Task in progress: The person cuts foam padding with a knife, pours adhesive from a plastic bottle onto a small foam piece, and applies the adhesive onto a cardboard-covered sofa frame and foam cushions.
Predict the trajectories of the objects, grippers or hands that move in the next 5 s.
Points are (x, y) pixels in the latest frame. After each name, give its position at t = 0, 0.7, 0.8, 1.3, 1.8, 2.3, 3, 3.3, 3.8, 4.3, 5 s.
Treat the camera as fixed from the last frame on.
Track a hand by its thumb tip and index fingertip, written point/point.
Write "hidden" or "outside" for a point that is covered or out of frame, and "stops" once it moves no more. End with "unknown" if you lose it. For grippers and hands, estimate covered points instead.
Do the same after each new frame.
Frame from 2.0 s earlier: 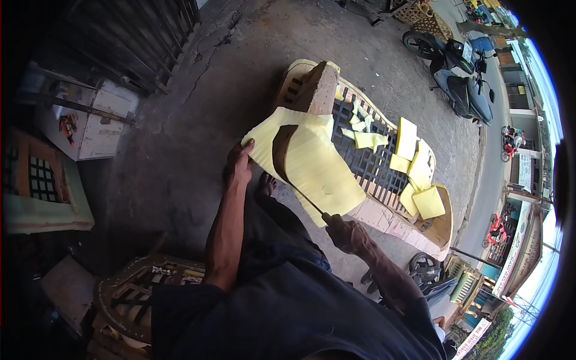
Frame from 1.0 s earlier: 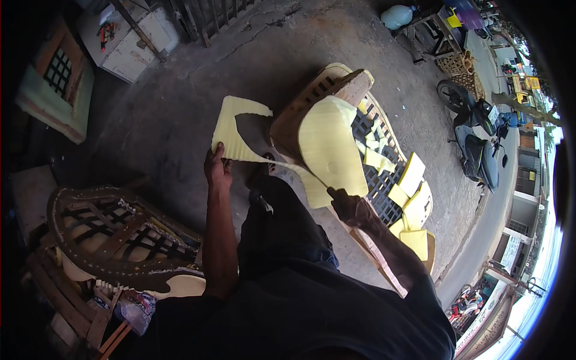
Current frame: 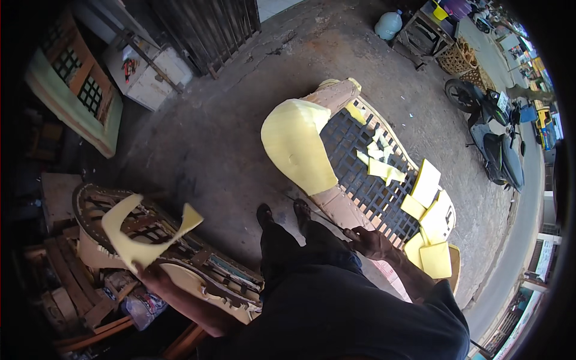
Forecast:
long knife with wooden handle: (326, 219) (338, 116) (334, 110) (333, 123) (338, 131) (326, 216) (322, 188) (324, 180) (321, 176) (320, 175) (332, 164)
curved yellow foam offcut: (126, 243) (189, 296) stops
left hand: (133, 260)/(135, 249) (176, 216)/(164, 214) (229, 166)/(217, 153) (290, 134)/(293, 115) (288, 136)/(293, 118) (311, 186)/(329, 182) (318, 169)/(335, 165) (318, 161)/(335, 154) (317, 163)/(333, 157) (311, 146)/(324, 138) (311, 139)/(322, 133)
right hand: (351, 243)/(351, 234) (319, 169)/(328, 164) (316, 162)/(325, 156) (311, 169)/(318, 167) (309, 173)/(316, 170) (287, 209)/(285, 203) (279, 197)/(273, 187) (280, 195)/(272, 187) (279, 196)/(268, 192) (274, 198)/(265, 194) (285, 186)/(276, 182)

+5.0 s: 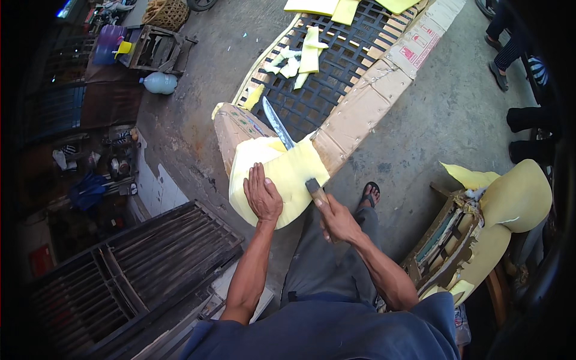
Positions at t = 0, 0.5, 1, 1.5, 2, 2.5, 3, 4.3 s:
long knife with wooden handle: (290, 146) (299, 190) (277, 165) (371, 150) (292, 182) (319, 183) (292, 176) (274, 188)
left hand: (266, 176)/(258, 161) (267, 179)/(258, 163) (265, 180)/(255, 164) (266, 158)/(270, 150) (290, 163)/(293, 159) (296, 188)/(296, 162) (282, 162)/(286, 149) (296, 155)/(294, 152)
right hand: (321, 207)/(320, 212) (317, 228)/(314, 231) (295, 202)/(295, 210) (341, 203)/(336, 198) (264, 227)/(282, 220) (274, 230)/(295, 224) (271, 232)/(294, 218) (263, 216)/(281, 203)

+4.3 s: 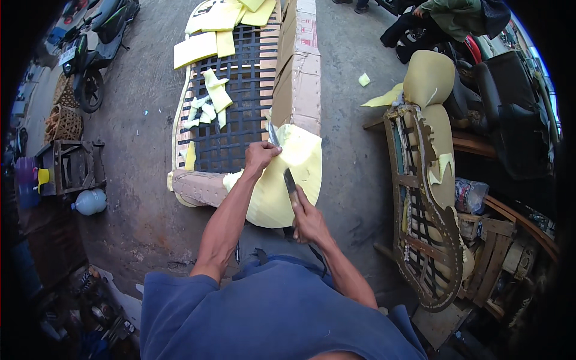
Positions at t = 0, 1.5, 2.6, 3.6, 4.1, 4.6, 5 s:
long knife with wooden handle: (288, 178) (258, 180) (478, 205) (331, 120) (326, 131) (321, 129) (324, 126)
narrow yellow foam strip: (273, 158) (251, 151) (412, 245) hidden hidden hidden hidden
cardboard-covered sofa frame: (256, 108) (256, 108) (256, 108) (250, 97) (252, 100) (254, 82) (251, 75)
left hand: (281, 150)/(276, 152) (245, 131)/(247, 133) (319, 197)/(320, 169) (241, 194)/(230, 198) (244, 207)/(253, 217) (241, 208)/(247, 218) (233, 199)/(239, 199)
right hand: (297, 203)/(299, 188) (255, 208)/(265, 196) (429, 243)/(442, 242) (316, 138)/(326, 137) (313, 134)/(328, 138) (310, 136)/(323, 140) (315, 134)/(324, 136)

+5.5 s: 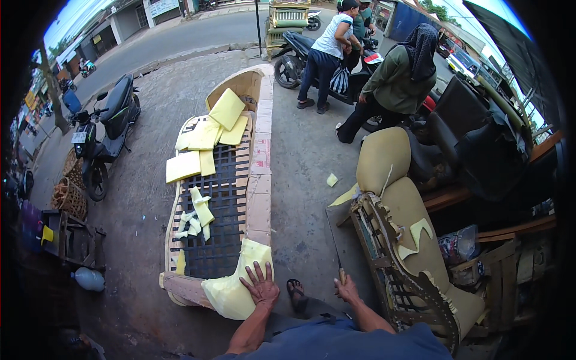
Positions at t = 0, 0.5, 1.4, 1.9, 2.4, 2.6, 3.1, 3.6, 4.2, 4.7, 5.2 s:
long knife with wooden handle: (336, 247) (347, 270) (330, 312) (308, 287) (341, 297) (356, 283) (362, 229) (429, 254) (425, 256) (422, 263) (421, 263)
left hand: (274, 277)/(267, 259) (274, 295)/(274, 279) (229, 285)/(221, 280) (202, 322)/(204, 325) (236, 257)/(224, 250) (239, 255)/(236, 256) (240, 249)/(231, 255) (225, 250)/(219, 257) (301, 225)/(291, 225) (300, 239)/(297, 240) (302, 227)/(300, 231)
right hand: (335, 277)/(341, 277) (343, 293)/(349, 292) (328, 327)/(339, 325) (320, 309)/(331, 308) (339, 300)/(347, 300) (352, 290)/(357, 291) (353, 266)/(357, 266) (408, 258)/(414, 265) (392, 248)/(401, 254) (392, 261)/(400, 262) (390, 237)/(396, 244)

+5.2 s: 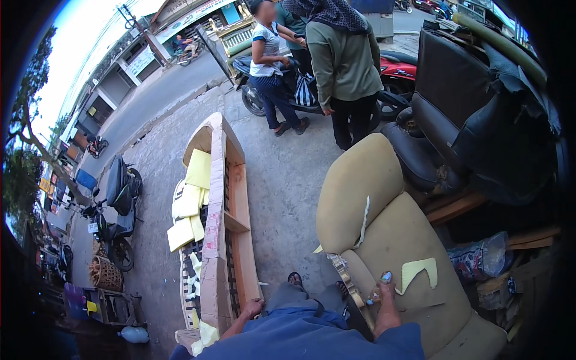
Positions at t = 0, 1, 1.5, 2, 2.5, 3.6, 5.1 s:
curved yellow foam offcut: (412, 271) (254, 205) (209, 168) (213, 127) (214, 109) (242, 96) (354, 285)
plastic bottle of amber adhesive: (381, 288) (216, 216) (192, 164) (196, 119) (208, 108) (222, 86) (315, 274)
left hand: (263, 298)/(264, 300) (232, 210)/(244, 206) (193, 169)/(204, 164) (198, 124)/(207, 123) (204, 114)/(209, 112) (237, 88)/(243, 95) (374, 256)/(362, 273)
right hand: (378, 281)/(391, 282) (235, 227)/(249, 210) (215, 170)/(221, 171) (218, 128)/(223, 131) (219, 108)/(224, 110) (242, 92)/(246, 98) (276, 343)/(279, 343)

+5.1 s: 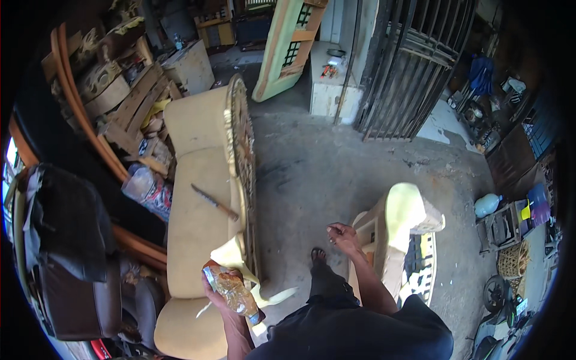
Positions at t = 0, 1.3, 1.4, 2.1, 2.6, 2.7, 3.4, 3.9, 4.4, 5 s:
curved yellow foam offcut: (232, 256) (261, 96) (262, 95) (281, 83) (286, 118) (292, 142) (351, 258) (357, 326) outside outside
plastic bottle of amber adhesive: (232, 292) (263, 103) (266, 100) (292, 84) (312, 124) (322, 145) (365, 231) (368, 298) outside outside
metal scissors: (331, 71) (331, 71) (331, 71) (327, 74) (270, 63) (256, 76) (222, 296) outside outside outside
left hand: (199, 271)/(215, 264) (245, 98)/(252, 96) (249, 94)/(256, 93) (270, 79)/(275, 81) (289, 135)/(287, 126) (308, 161)/(298, 151) (384, 256)/(371, 257) (388, 318)/(377, 323) outside outside
right hand: (330, 226)/(329, 224) (323, 88)/(324, 88) (328, 86)/(331, 84) (326, 87)/(328, 88) (267, 78)/(264, 81) (255, 94)/(252, 98) (215, 305)/(217, 306) outside outside outside

